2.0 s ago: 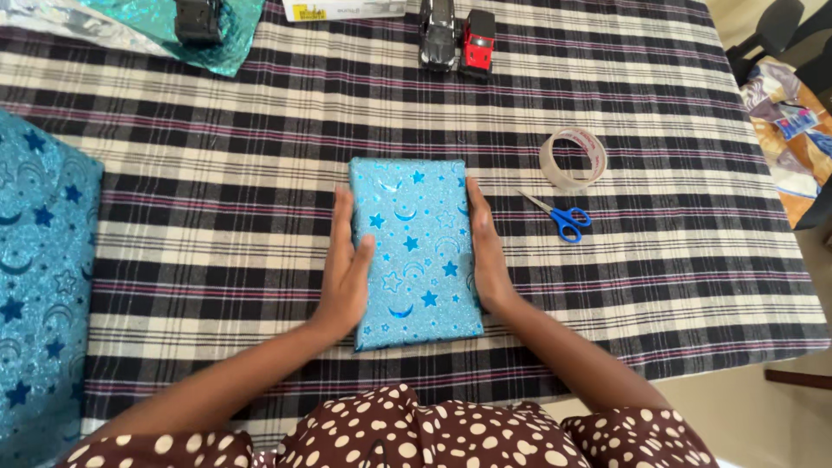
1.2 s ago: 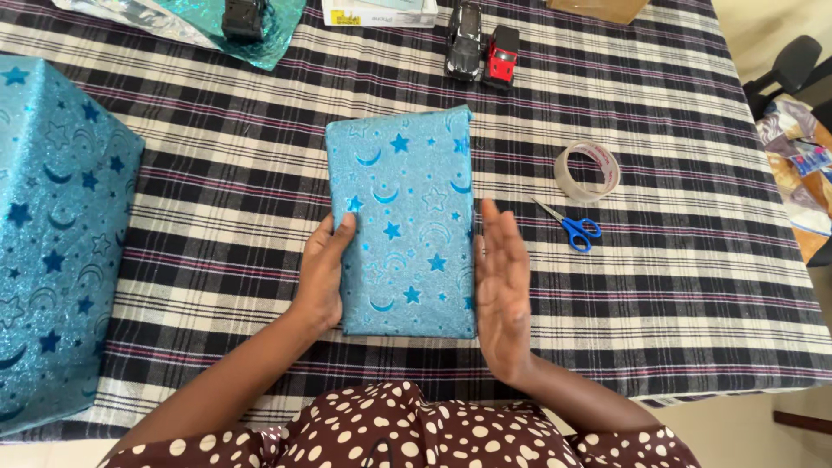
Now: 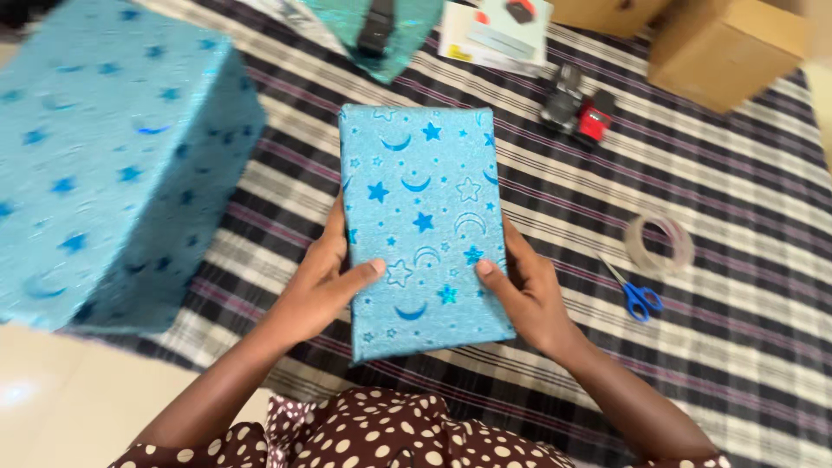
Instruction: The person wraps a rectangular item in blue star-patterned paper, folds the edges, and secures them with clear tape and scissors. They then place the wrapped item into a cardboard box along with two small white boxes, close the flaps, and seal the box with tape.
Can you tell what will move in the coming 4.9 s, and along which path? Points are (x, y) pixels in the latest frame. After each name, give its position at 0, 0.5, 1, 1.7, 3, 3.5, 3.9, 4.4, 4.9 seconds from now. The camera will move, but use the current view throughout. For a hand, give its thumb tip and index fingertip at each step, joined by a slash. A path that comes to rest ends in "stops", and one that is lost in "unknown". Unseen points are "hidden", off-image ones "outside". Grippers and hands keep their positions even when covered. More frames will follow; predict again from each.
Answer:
flat gift in blue star-patterned paper: (424, 230) (262, 226) (113, 172) (96, 186) (53, 187) (53, 187) hidden hidden hidden
left hand: (385, 262)/(357, 181) (150, 357)/(49, 242) outside (12, 306)/outside (313, 315)/(280, 248) (503, 243)/(518, 162) (539, 233)/(547, 161) (622, 199)/(643, 133) (595, 212)/(613, 158)
right hand: (478, 263)/(488, 207) (293, 235)/(301, 194) (114, 195)/(79, 118) (87, 183)/(72, 120) (322, 166)/(313, 164) (561, 164)/(551, 163) (549, 222)/(552, 201) (565, 213)/(570, 199) (697, 91)/(697, 84)

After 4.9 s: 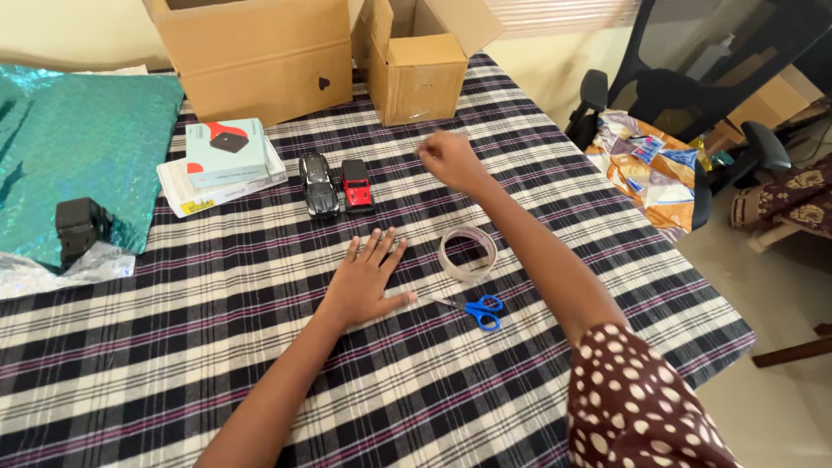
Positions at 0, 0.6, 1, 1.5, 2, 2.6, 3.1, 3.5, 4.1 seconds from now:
long brown cardboard box: (419, 65) (430, 59) (464, 62) (343, 171) (291, 364) (295, 430) (312, 431) (325, 411) (318, 415)
left hand: (415, 297)/(400, 240) (420, 299)/(406, 242) (419, 298)/(406, 247) (486, 424)/(489, 413) outside/(146, 393) outside outside/(204, 451) outside/(136, 403) outside
right hand: (420, 154)/(417, 149) (420, 104)/(413, 68) (425, 123)/(419, 112) (485, 249)/(472, 238) (467, 373)/(449, 374) (432, 410)/(415, 398) (420, 416)/(434, 394) (474, 348)/(511, 306) (421, 336)/(434, 244)

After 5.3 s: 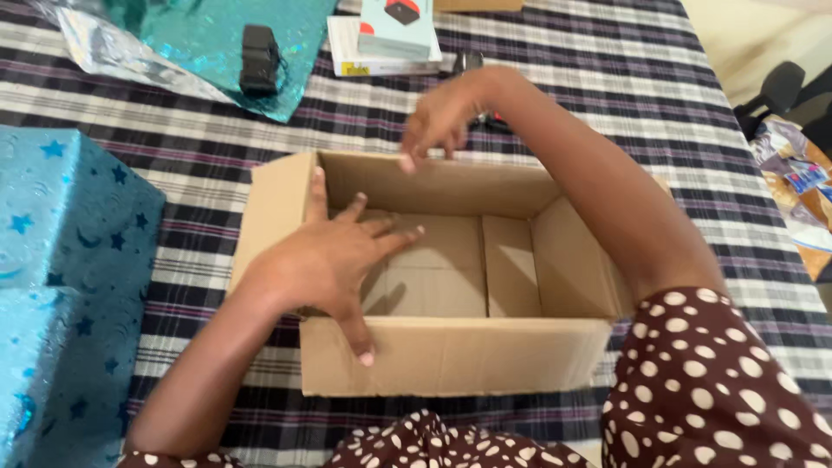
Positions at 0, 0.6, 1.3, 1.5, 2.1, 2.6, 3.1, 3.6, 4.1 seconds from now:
long brown cardboard box: (449, 260) (435, 260) (432, 264) (430, 259) (427, 263) (427, 266) (428, 280) (430, 284) (443, 279)
white iPhone box: (383, 51) (383, 51) (383, 51) (383, 51) (371, 61) (373, 12) outside (262, 50) (357, 214)
light teal and red Lenovo box: (397, 23) (383, 22) (360, 93) stops
left hand: (356, 364)/(419, 228) (344, 375)/(410, 267) (350, 377)/(414, 272) (348, 370)/(413, 271) (353, 370)/(420, 272) (352, 376)/(414, 281) (353, 389)/(396, 308) (350, 387)/(396, 306) (371, 363)/(372, 342)
right hand: (415, 167)/(418, 153) (402, 66)/(367, 10) (345, 51)/(364, 49) (414, 61)/(405, 27) (423, 107)/(411, 61) (429, 68)/outside outside (447, 102)/(361, 78) (408, 221)/(379, 185)

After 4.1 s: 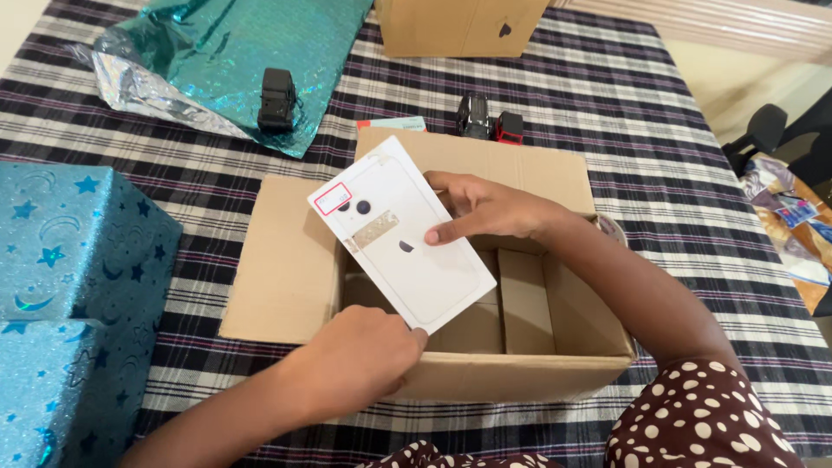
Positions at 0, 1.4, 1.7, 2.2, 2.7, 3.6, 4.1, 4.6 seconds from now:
long brown cardboard box: (462, 292) (465, 302) (468, 301) (469, 295) (473, 274) (457, 282) stops
white iPhone box: (403, 237) (421, 308) (422, 311) (419, 330) (418, 309) stops
light teal and red Lenovo box: (393, 125) (393, 125) (393, 125) (393, 125) (393, 125) (397, 152) (395, 132) (514, 102)
left hand: (392, 373)/(393, 352) (468, 419)/(489, 359) (475, 412)/(508, 362) (471, 402)/(505, 351) (409, 380)/(430, 351) (399, 384)/(436, 350) (403, 378)/(423, 349) (405, 381)/(417, 347)
right hand: (430, 238)/(401, 202) (418, 298)/(410, 275) (417, 298)/(407, 280) (414, 317)/(404, 297) (395, 262)/(398, 254) (352, 142)/(372, 96) (406, 167)/(377, 97) (521, 146)/(489, 68)

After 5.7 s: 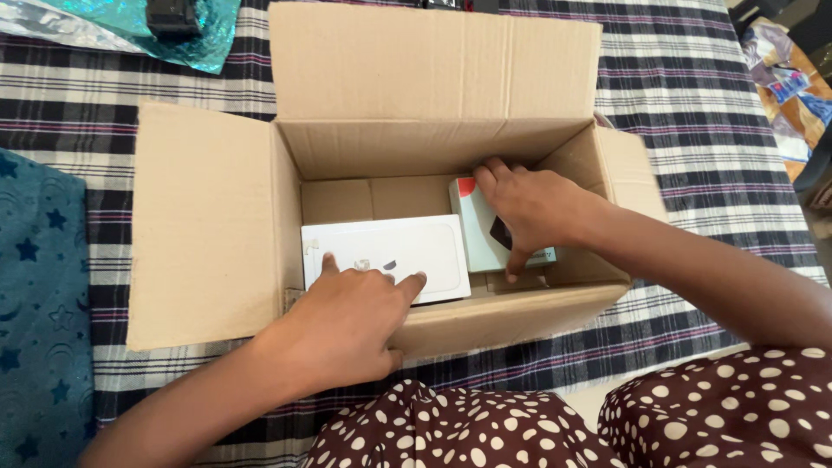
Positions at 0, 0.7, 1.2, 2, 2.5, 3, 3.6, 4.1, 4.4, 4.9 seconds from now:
long brown cardboard box: (442, 221) (435, 214) (450, 222) (461, 209) (399, 162) (391, 157) (385, 157) (379, 163) stops
left hand: (387, 357)/(405, 286) (232, 193)/(179, 149) (275, 235)/(271, 144) (337, 210)/outside (252, 86)/(273, 81) (384, 187)/(362, 117) (418, 241)/(366, 148) (419, 260)/(373, 148) (420, 258)/(380, 148) (416, 257)/(378, 154)
right hand: (517, 279)/(482, 173) (629, 185)/(654, 162) (741, 281)/(675, 219) (606, 253)/(609, 216) (546, 177)/(596, 134) (505, 187)/(505, 117) (467, 178)/(466, 148) (474, 189)/(503, 112) (477, 176)/(506, 100) (516, 182)/(526, 145)

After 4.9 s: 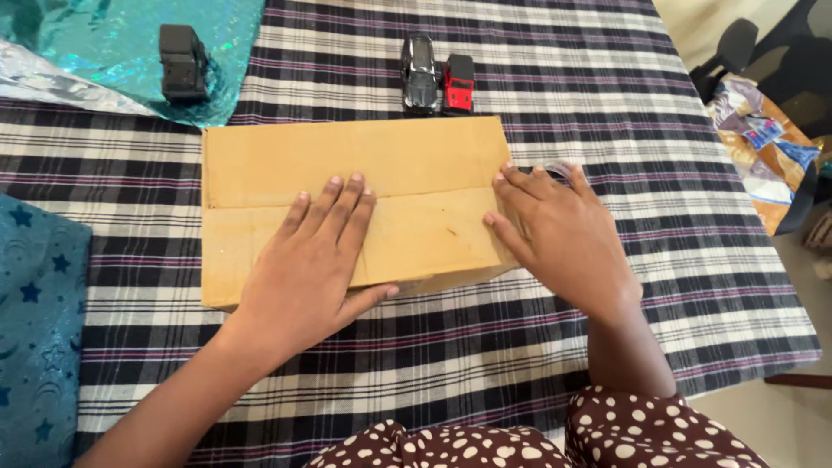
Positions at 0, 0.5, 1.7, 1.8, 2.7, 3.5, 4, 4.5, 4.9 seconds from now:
roll of clear tape: (559, 179) (553, 180) (422, 194) (424, 194) (436, 181) (446, 176) (446, 175) (450, 176) (430, 185)
left hand: (397, 289)/(362, 194) (395, 292)/(353, 184) (383, 161)/(375, 132) (384, 162)/(373, 138) (394, 190)/(365, 176) (401, 179)/(370, 177) (403, 184)/(371, 180) (416, 187)/(377, 171) (393, 184)/(366, 145)
right hand: (490, 218)/(500, 183) (535, 215)/(557, 201) (458, 206)/(438, 210) (458, 204)/(437, 218) (479, 196)/(453, 189) (496, 230)/(450, 204) (496, 182)/(482, 206) (502, 158)/(487, 187) (504, 194)/(467, 202)

